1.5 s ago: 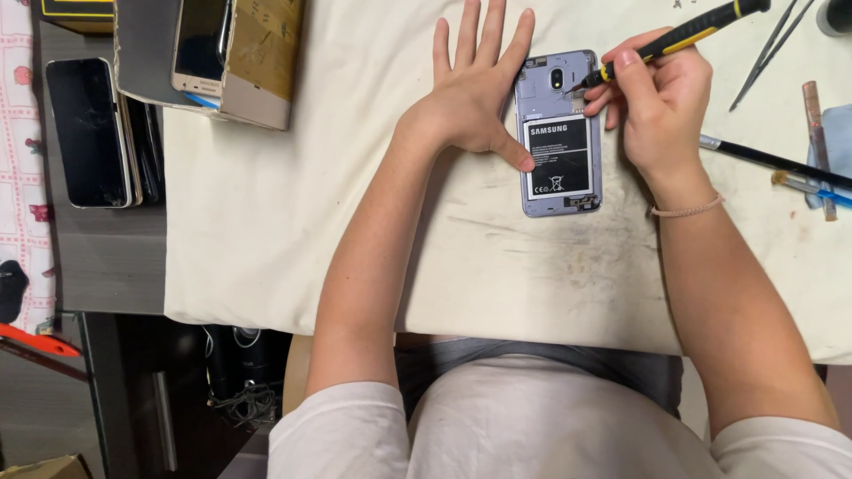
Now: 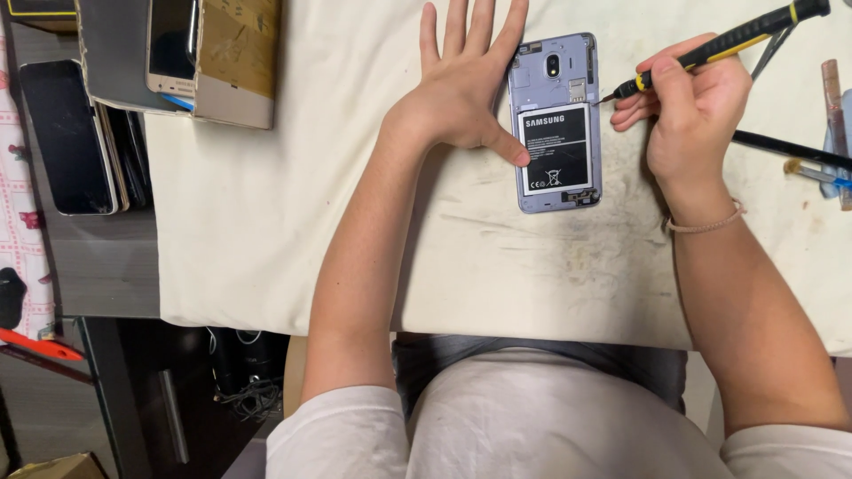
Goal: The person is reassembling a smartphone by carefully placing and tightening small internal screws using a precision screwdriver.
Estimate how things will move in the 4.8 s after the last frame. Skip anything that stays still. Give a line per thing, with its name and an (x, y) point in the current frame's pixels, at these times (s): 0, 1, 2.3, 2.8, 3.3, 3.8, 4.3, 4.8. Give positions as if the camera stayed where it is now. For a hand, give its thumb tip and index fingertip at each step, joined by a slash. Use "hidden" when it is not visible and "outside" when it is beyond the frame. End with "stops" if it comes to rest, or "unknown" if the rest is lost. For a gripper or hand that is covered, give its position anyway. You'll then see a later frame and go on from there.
black and yellow precision screwdriver: (712, 51) (701, 62) (704, 50) (706, 50) (706, 55) (679, 78) (659, 98) (638, 120)
left hand: (528, 175)/outside (525, 172)/outside (524, 173)/outside (525, 174)/outside (527, 175)/outside (527, 176)/outside (641, 89)/(709, 72) (646, 104)/(685, 82)
right hand: (659, 54)/(644, 72) (644, 67)/(634, 77) (657, 58)/(640, 71) (658, 54)/(645, 71) (657, 58)/(646, 70) (624, 86)/(621, 92) (620, 98)/(613, 94) (594, 100)/(620, 67)

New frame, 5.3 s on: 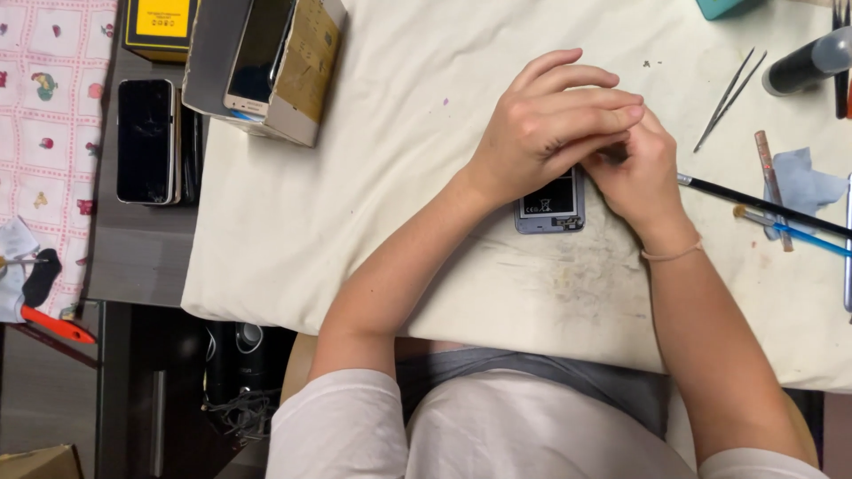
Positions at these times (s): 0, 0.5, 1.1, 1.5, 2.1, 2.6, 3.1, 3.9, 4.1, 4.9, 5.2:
lavender Samsung phone with exposed battery: (549, 169) (549, 169) (549, 169) (549, 169) (554, 156) (554, 108) (555, 100) stops
black and yellow precision screwdriver: (612, 154) (630, 162) (627, 164) (693, 106) (727, 85) (737, 88) (642, 144) (612, 157) (612, 158) (612, 169) (637, 145)
tiny metal screw: hidden hidden hidden hidden (658, 64) (663, 60) (610, 102) (537, 159) (536, 160) hidden hidden
left hand: (615, 122)/(638, 114) (621, 138)/(638, 132) (635, 143)/(637, 135) (561, 205)/(567, 58) (524, 229)/(529, 82) (533, 189)/(514, 49) (536, 185)/(520, 55) (531, 186)/(521, 62) (531, 186)/(522, 62) (531, 185)/(524, 76) unknown
right hand: (579, 139)/(591, 117) (594, 151)/(597, 134) (598, 149)/(602, 155) (647, 102)/(659, 105) (700, 71)/(699, 67) (705, 72)/(709, 66) (599, 143)/(594, 140) (575, 158)/(568, 152) (576, 159)/(568, 152) (580, 169)/(565, 161) (597, 139)/(592, 135)

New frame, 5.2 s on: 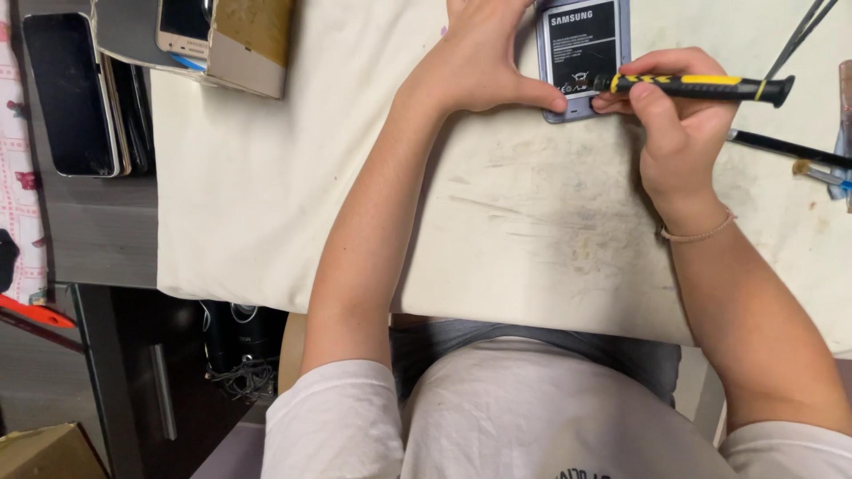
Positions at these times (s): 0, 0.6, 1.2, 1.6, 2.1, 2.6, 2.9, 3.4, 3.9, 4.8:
black and yellow precision screwdriver: (686, 87) (692, 73) (690, 70) (691, 58) (691, 65) (656, 76) (581, 74) (587, 111) (573, 105) (586, 111)
right hand: (634, 79)/(627, 73) (649, 65)/(640, 56) (645, 62)/(636, 54) (640, 44)/(632, 52) (631, 60)/(628, 73) (594, 78)/(600, 89) (553, 92)/(571, 92) (559, 103)/(563, 85) (531, 104)/(555, 75) (534, 104)/(554, 79)

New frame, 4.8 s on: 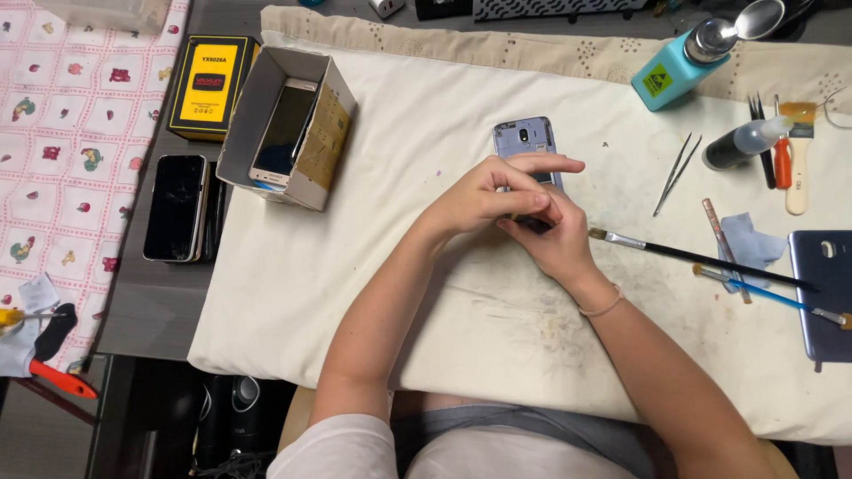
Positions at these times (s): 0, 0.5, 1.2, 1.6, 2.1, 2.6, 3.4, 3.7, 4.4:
black and yellow precision screwdriver: (535, 222) (538, 224) (537, 224) (529, 221) (673, 143) (668, 152) (679, 152) (668, 148) (670, 145)
left hand: (546, 203)/(558, 214) (548, 208)/(560, 216) (548, 211)/(560, 218) (538, 207)/(553, 212) (492, 163)/(457, 104) (489, 167)/(478, 120) (489, 165)/(476, 119) (489, 164)/(476, 118) (599, 170)/(604, 140)
right hand: (503, 219)/(515, 204) (503, 218)/(512, 202) (503, 220)/(518, 200) (501, 220)/(513, 197) (628, 144)/(633, 141) (633, 145)/(633, 142) (639, 148)/(638, 147) (642, 151)/(639, 155) (666, 134)/(660, 142)

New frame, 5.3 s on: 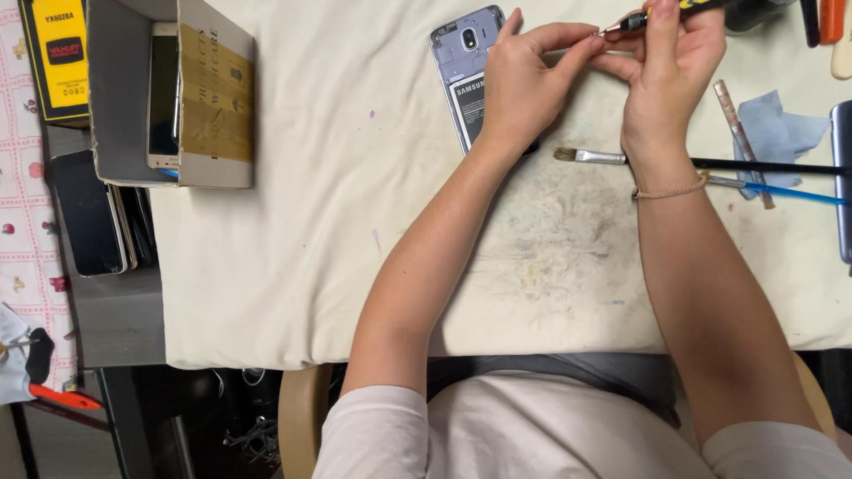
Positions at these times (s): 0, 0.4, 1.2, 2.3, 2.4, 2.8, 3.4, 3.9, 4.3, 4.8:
black and yellow precision screwdriver: (680, 9) (677, 13) (639, 25) (642, 24) (642, 24) (637, 27) (631, 44) (572, 93) (527, 141) hidden
tiny metal screw: (599, 33) (598, 35) (603, 38) (607, 37) (607, 36) (607, 36) (544, 95) hidden hidden hidden
left hand: (599, 40)/(600, 36) (598, 42)/(598, 40) (598, 42)/(599, 34) (607, 42)/(606, 41) (607, 41)/(605, 43) (603, 40)/(601, 43) (462, 16)/(464, 33) (441, 78)/(442, 62) (519, 152)/(523, 97) (534, 155)/(559, 134)
right hand: outside/(660, 9) (659, 2)/(659, 9) outside outside/(671, 1) outside/(672, 2) outside (588, 46)/(592, 59) (520, 123)/(527, 132) (511, 147)/(520, 143) (504, 149)/(497, 107)

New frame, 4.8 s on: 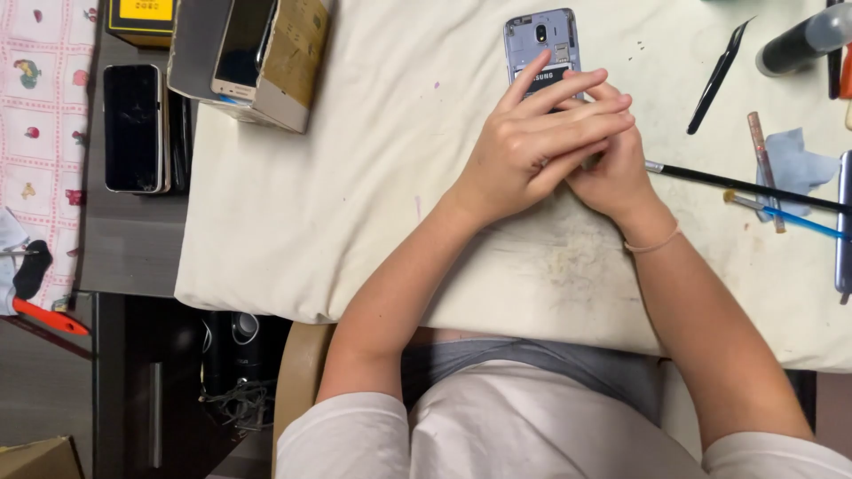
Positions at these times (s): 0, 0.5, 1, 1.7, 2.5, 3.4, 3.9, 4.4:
left hand: (596, 135)/(625, 118) (599, 136)/(618, 116) (595, 135)/(616, 111) (598, 135)/(618, 111) (578, 126)/(596, 113) (596, 146)/(612, 135) (594, 144)/(615, 125) (553, 118)/(518, 57)
right hand: (556, 136)/(557, 96) (554, 145)/(565, 118) (547, 148)/(550, 121) (548, 151)/(559, 126) (550, 147)/(555, 149) (551, 151)/(557, 139) (551, 144)/(561, 126) (682, 43)/(679, 43)

